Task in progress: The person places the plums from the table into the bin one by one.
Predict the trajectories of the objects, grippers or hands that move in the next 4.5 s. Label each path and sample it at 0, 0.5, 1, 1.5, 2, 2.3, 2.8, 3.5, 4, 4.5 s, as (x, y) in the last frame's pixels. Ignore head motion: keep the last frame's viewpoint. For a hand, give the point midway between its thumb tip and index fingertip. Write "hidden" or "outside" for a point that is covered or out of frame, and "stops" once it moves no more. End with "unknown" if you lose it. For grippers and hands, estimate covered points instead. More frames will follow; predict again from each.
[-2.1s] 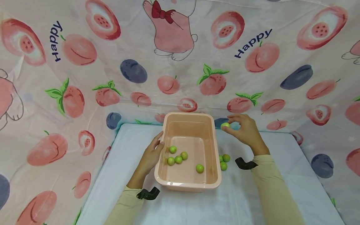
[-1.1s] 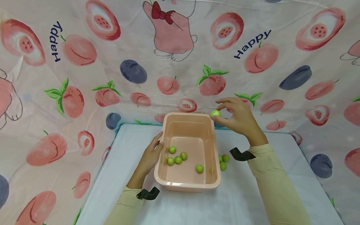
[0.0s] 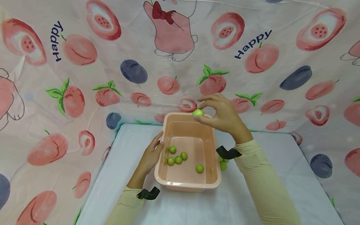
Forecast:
green plum: (198, 114) (195, 114) (194, 114) (201, 163) stops
right hand: (198, 116) (196, 116) (194, 116) (195, 116) (205, 116) (215, 118) (225, 127) (227, 141) (227, 150) (227, 154)

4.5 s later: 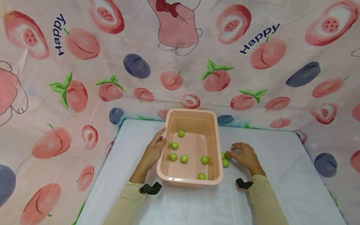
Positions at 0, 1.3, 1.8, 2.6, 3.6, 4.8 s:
green plum: (228, 155) (228, 154) (229, 154) (230, 147) (233, 130) (207, 116)
right hand: (229, 151) (229, 155) (230, 155) (231, 148) (233, 132) (209, 119)

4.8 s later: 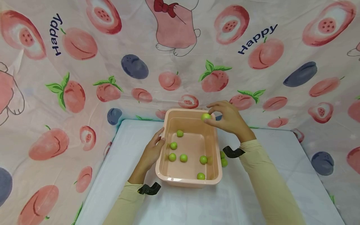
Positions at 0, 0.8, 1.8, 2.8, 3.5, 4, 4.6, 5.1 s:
green plum: (206, 117) (193, 117) (191, 119) (193, 140) stops
right hand: (207, 120) (195, 119) (194, 119) (197, 119) (216, 116) (227, 121) (229, 132) (227, 141)

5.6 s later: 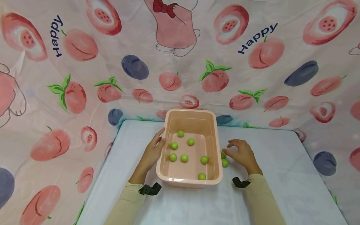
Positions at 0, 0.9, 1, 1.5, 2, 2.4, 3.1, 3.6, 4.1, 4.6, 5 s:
green plum: (223, 155) (223, 155) (223, 155) (224, 154) (223, 155) (224, 154) (226, 148) (230, 139) (232, 131) (229, 124) (222, 118)
right hand: (225, 149) (223, 152) (223, 152) (223, 154) (224, 154) (224, 153) (227, 147) (231, 139) (233, 132) (230, 125) (224, 120)

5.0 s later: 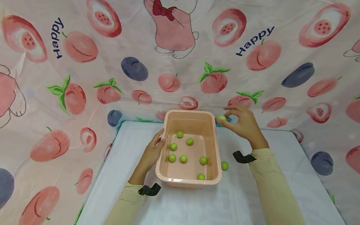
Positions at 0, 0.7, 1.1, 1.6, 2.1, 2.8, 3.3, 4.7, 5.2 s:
green plum: (221, 119) (208, 113) (199, 113) (194, 117) (194, 117) (183, 142) stops
right hand: (222, 120) (209, 115) (200, 116) (195, 118) (194, 119) (200, 119) (212, 120) (226, 145) (225, 153)

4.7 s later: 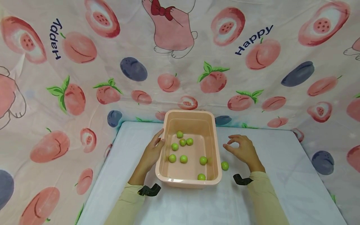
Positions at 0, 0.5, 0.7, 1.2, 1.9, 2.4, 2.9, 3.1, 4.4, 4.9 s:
green plum: (224, 166) (224, 166) (224, 166) (224, 166) (224, 166) (224, 165) (224, 166) (224, 166) (224, 150) (224, 140)
right hand: (226, 145) (225, 153) (224, 155) (223, 159) (224, 163) (225, 164) (225, 165) (225, 165) (225, 150) (225, 141)

